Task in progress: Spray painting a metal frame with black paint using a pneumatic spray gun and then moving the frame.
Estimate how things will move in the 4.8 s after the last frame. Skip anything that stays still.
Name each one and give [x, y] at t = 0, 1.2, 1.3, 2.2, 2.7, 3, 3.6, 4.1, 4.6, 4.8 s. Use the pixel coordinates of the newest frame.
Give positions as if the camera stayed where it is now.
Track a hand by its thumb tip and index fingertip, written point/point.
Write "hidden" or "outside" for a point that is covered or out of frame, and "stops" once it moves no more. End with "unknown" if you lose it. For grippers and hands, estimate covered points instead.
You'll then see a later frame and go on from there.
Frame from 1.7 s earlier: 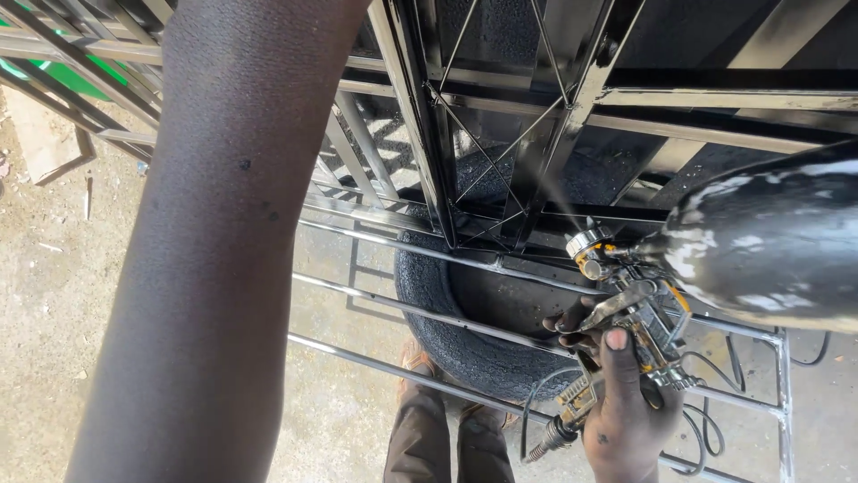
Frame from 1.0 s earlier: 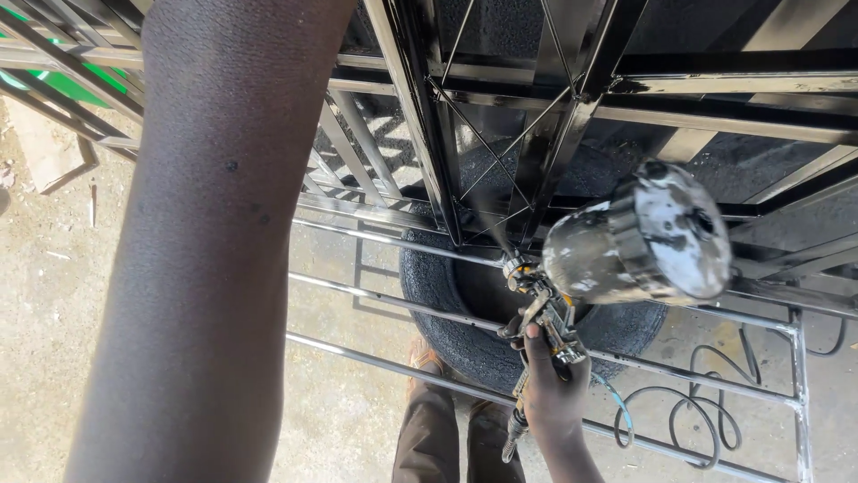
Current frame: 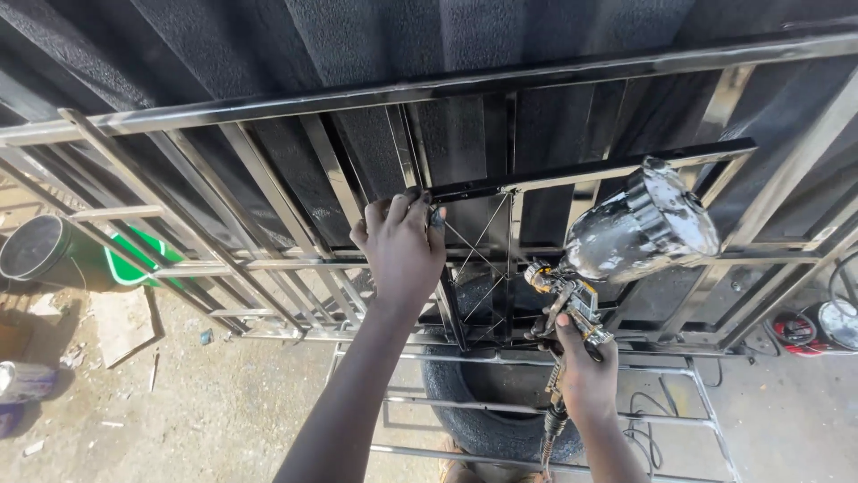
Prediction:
paint spray gun with metal cup and air hose: [597, 262] [570, 294] [577, 291] [857, 356] outside outside outside outside outside outside
small black metal frame with crossed rods: [550, 262] [535, 276] [533, 271] [580, 251] [581, 242] [586, 245] [574, 242] [567, 246] [528, 252] [528, 252]
left hand: [434, 221]/[427, 200] [433, 229]/[431, 213] [431, 227]/[428, 217] [457, 197]/[431, 160] [450, 165]/[427, 149] [505, 173]/[500, 169] [645, 132]/[652, 137] [637, 111]/[645, 125] [769, 205]/[738, 210] [847, 331]/[816, 318]
right hand: [562, 319]/[569, 345] [538, 343]/[557, 384] [543, 344]/[567, 389] [803, 414]/[814, 464] outside outside outside outside outside [856, 269]/[848, 280]

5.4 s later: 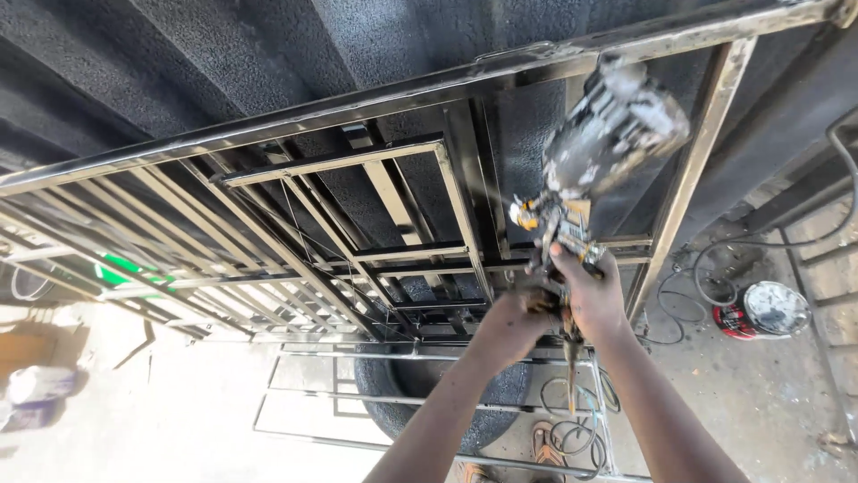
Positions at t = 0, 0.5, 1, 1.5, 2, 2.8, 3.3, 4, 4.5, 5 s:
paint spray gun with metal cup and air hose: [583, 174] [592, 164] [565, 238] [558, 328] [559, 333] [606, 189] [661, 268] [554, 255] [331, 318] [241, 239]
small black metal frame with crossed rods: [382, 258] [382, 258] [382, 258] [382, 258] [382, 258] [382, 258] [387, 260] [330, 328] [301, 367] [276, 348]
left hand: [570, 301]/[565, 306] [604, 288]/[593, 288] [576, 336]/[573, 332] [559, 394]/[561, 403] [557, 394]/[547, 407] [435, 220]/[441, 229] [389, 145]/[392, 154] [222, 307]/[244, 320] [132, 374]/[124, 393] [87, 368]/[92, 379]
right hand: [539, 234]/[562, 248] [568, 244]/[582, 259] [552, 292]/[568, 309] [556, 367]/[574, 388] [556, 379]/[572, 402] [564, 265]/[555, 252] [625, 336]/[639, 343] [541, 333]/[572, 360] [316, 397]/[331, 360] [237, 310]/[253, 298]

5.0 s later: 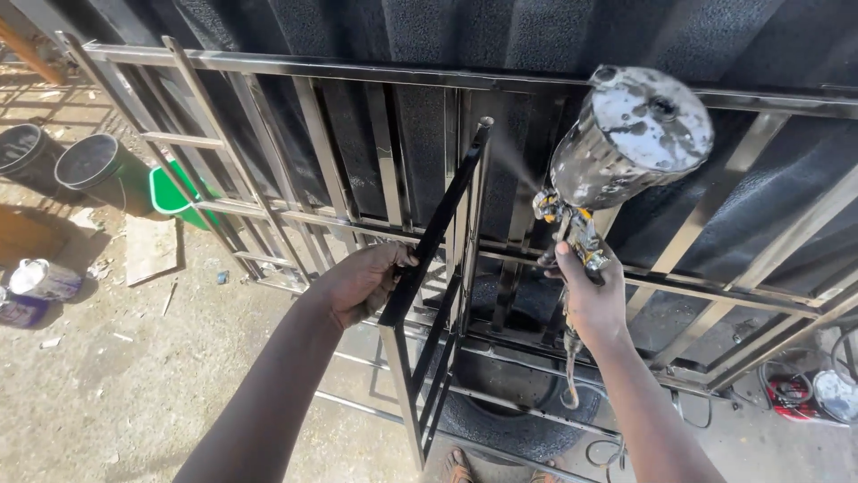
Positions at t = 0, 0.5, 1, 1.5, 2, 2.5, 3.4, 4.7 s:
paint spray gun with metal cup and air hose: [597, 174] [564, 264] [567, 256] [504, 334] [511, 340] [491, 372] [628, 280] [657, 245]
small black metal frame with crossed rods: [436, 302] [444, 295] [451, 299] [427, 318] [419, 314] [418, 309] [436, 287] [443, 298]
left hand: [413, 256]/[407, 269] [416, 254]/[414, 259] [425, 256]/[429, 253] [413, 260]/[419, 248] [402, 258]/[407, 253] [391, 252]/[402, 247] [403, 242]/[409, 249] [419, 262]/[423, 254]
right hand: [558, 243]/[557, 237] [540, 319]/[540, 325] [537, 300]/[535, 296] [490, 367]/[493, 378] [494, 376]/[497, 393] [485, 414]/[504, 434] [579, 335]/[581, 334] [623, 320]/[622, 353]

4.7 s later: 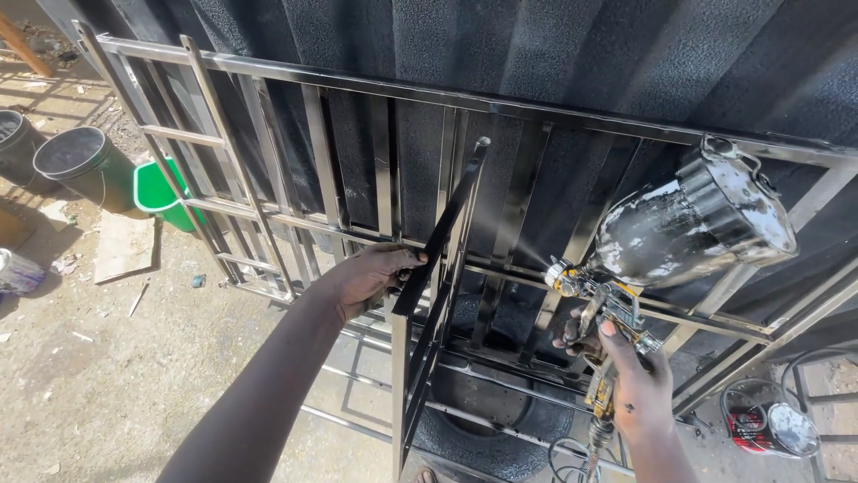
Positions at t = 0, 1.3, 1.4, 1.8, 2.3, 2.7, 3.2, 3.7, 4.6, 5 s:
paint spray gun with metal cup and air hose: [637, 258] [716, 399] [697, 421] [563, 470] outside outside outside outside outside outside
small black metal frame with crossed rods: [432, 309] [459, 319] [458, 323] [471, 332] [480, 364] [502, 441] outside outside outside outside
left hand: [422, 259]/[423, 256] [417, 209]/[454, 281] [447, 228]/[460, 237] [478, 272]/[463, 279] [482, 289]/[479, 294] [469, 352]/[465, 362] outside outside outside outside
right hand: [606, 326]/[603, 356] [697, 471]/[673, 437] outside/[651, 479] outside outside outside outside outside outside outside

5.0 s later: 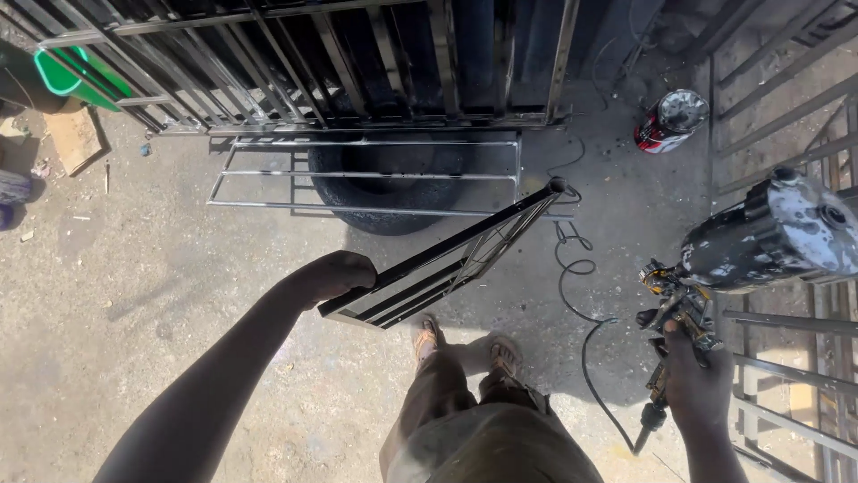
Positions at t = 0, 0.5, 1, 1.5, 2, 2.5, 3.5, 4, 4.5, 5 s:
paint spray gun with metal cup and air hose: [720, 266] [687, 278] [595, 234] [565, 231] [555, 206] [533, 165] [612, 178] [841, 94] outside hidden
small black metal frame with crossed rods: [442, 266] [440, 223] [410, 205] [428, 207] [414, 193] stops
left hand: [372, 284]/[373, 290] [365, 197]/[359, 200] [320, 183]/[325, 183] [351, 173]/[360, 168] [330, 142]/[334, 149] [341, 136]/[340, 139] [493, 194]/[494, 190] [812, 247]/[813, 230] outside outside
right hand: [672, 325]/[666, 357] [632, 328]/[613, 329] [544, 279]/[533, 278] [517, 276]/[507, 278] [505, 258]/[495, 274] [487, 214]/[484, 229] [576, 238]/[581, 238] [804, 169]/[809, 154] outside outside

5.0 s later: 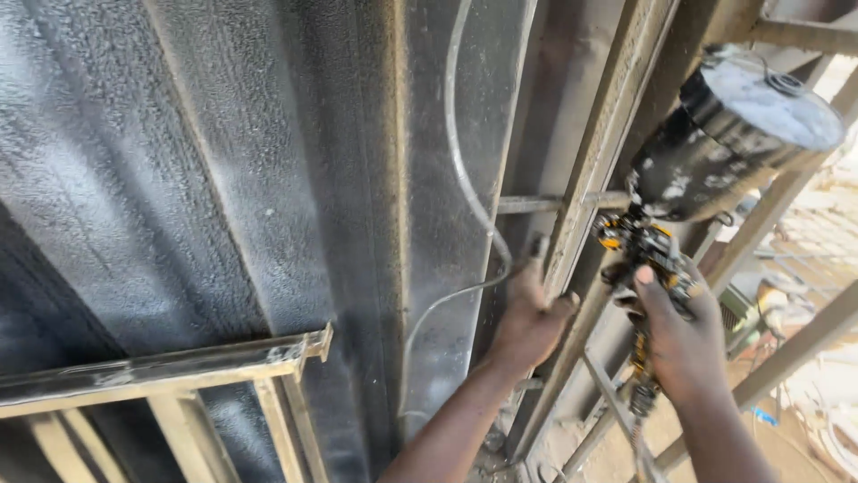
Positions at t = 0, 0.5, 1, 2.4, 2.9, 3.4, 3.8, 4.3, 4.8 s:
paint spray gun with metal cup and air hose: [684, 188] [536, 98] [504, 132] hidden hidden hidden hidden hidden hidden
left hand: [576, 292]/[536, 240] [505, 245]/[479, 224] [483, 238]/[477, 225] [548, 269]/[532, 255] outside outside outside outside outside
right hand: [641, 271]/[635, 259] [527, 143]/[529, 131] [491, 205]/[508, 173] [491, 270]/[494, 231] [490, 383]/[472, 360] outside outside outside outside

